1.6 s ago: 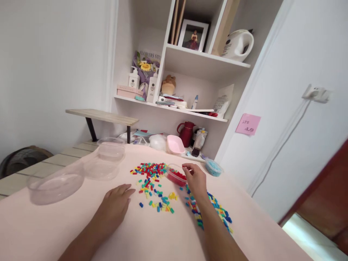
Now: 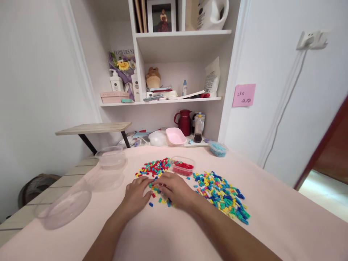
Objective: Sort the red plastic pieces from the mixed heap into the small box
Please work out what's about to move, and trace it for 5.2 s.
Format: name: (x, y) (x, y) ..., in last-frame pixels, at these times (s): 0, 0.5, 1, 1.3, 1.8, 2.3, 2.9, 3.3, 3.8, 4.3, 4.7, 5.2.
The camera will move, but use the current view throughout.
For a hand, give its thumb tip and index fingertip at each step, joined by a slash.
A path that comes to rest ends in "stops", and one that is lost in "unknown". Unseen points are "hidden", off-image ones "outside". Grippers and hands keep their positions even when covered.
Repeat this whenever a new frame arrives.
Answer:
left hand: (149, 191)/(153, 182) (147, 188)/(152, 182) (143, 188)/(153, 182) (144, 188)/(153, 183) (143, 186)/(152, 184) (143, 185)/(151, 184) (143, 185)/(151, 183) stops
right hand: (161, 187)/(153, 185) (160, 183)/(155, 185) (154, 197)/(152, 196) (156, 200)/(153, 200) (187, 155)/(186, 153) (169, 178)/(164, 180) (166, 188)/(163, 190) (168, 187)/(162, 188) (166, 181)/(165, 184) (170, 177)/(168, 178) (166, 189)/(165, 189) (177, 165)/(176, 165)

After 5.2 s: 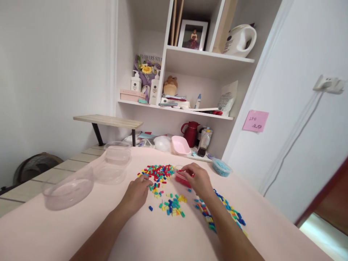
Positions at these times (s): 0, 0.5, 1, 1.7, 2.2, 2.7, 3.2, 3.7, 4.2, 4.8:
left hand: (146, 188)/(154, 187) (147, 190)/(158, 190) (146, 190)/(155, 189) (147, 190)/(155, 189) (146, 189)/(154, 183) (148, 191)/(158, 187) (149, 194)/(160, 196) (144, 186)/(152, 188) stops
right hand: (183, 173)/(181, 173) (170, 185)/(164, 184) (165, 190)/(159, 188) (169, 193)/(163, 192) (192, 168)/(188, 166) (173, 180)/(166, 178) (166, 187)/(160, 183) (169, 186)/(162, 182) (170, 194)/(164, 191) (170, 194)/(165, 194)

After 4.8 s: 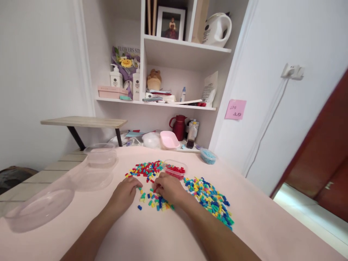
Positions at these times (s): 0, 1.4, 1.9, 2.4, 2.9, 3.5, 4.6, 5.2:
left hand: (133, 188)/(142, 189) (133, 186)/(142, 187) (133, 187)/(143, 185) (134, 187)/(142, 186) (134, 188)/(143, 185) (138, 195)/(152, 191) (136, 188)/(144, 189) (123, 179)/(129, 176)
right hand: (159, 191)/(155, 191) (160, 177)/(153, 174) (156, 187)/(150, 188) (166, 171)/(159, 162) (163, 176)/(157, 170) (158, 181)/(151, 178) (176, 169)/(168, 164) (130, 217)/(130, 189)

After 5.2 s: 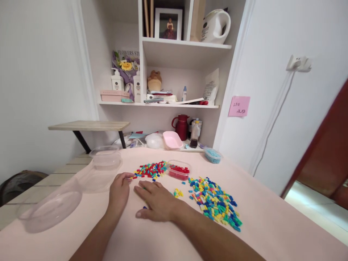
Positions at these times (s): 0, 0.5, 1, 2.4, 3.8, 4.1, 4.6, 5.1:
heap of red and mixed-colour plastic pieces: (151, 170) (151, 170) (151, 170) (152, 170) (160, 190) (163, 200) (159, 197) (159, 197)
left hand: (127, 181)/(134, 177) (131, 183)/(137, 182) (133, 184)/(139, 185) (144, 170)/(141, 166) (156, 184)/(156, 175) (156, 192)/(158, 180) (138, 178)/(142, 174) (142, 180)/(146, 176)
right hand: (136, 218)/(135, 190) (163, 195)/(163, 193) (198, 184)/(192, 186) (160, 164)/(159, 157) (159, 185)/(152, 180) (162, 188)/(156, 184) (155, 166)/(153, 161) (158, 175)/(151, 181)

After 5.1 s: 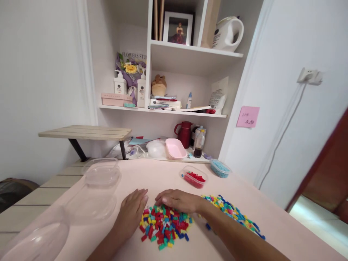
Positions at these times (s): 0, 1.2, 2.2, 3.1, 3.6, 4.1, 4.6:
small clear box of red pieces: (194, 177) (194, 177) (188, 170) (193, 188) (176, 184) stops
heap of red and mixed-colour plastic pieces: (165, 224) (157, 227) (162, 224) stops
left hand: (145, 199)/(148, 192) (142, 194)/(147, 194) (141, 191)/(147, 198) (143, 191)/(147, 197) (143, 192)/(148, 197) (142, 192)/(147, 197) (140, 187)/(145, 192)
right hand: (165, 198)/(155, 204) (154, 223)/(146, 214) (196, 173)/(195, 174) (207, 188)/(202, 189) (197, 176)/(189, 169) (179, 170)/(173, 168) (203, 183)/(198, 185)

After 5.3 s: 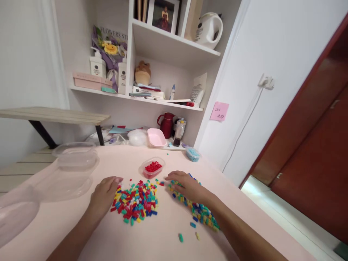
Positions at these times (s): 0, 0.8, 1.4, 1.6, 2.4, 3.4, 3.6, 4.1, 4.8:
large heap of blue, yellow and green pieces: (193, 202) (191, 186) (189, 183) (183, 182) (175, 184) (192, 186) stops
right hand: (173, 187)/(165, 182) (204, 179)/(197, 168) (201, 204)/(204, 175) (188, 187)/(189, 169) (180, 185)/(176, 182) (167, 180)/(162, 181) (167, 177)/(164, 177) (162, 171)/(161, 170) (165, 175)/(158, 173)

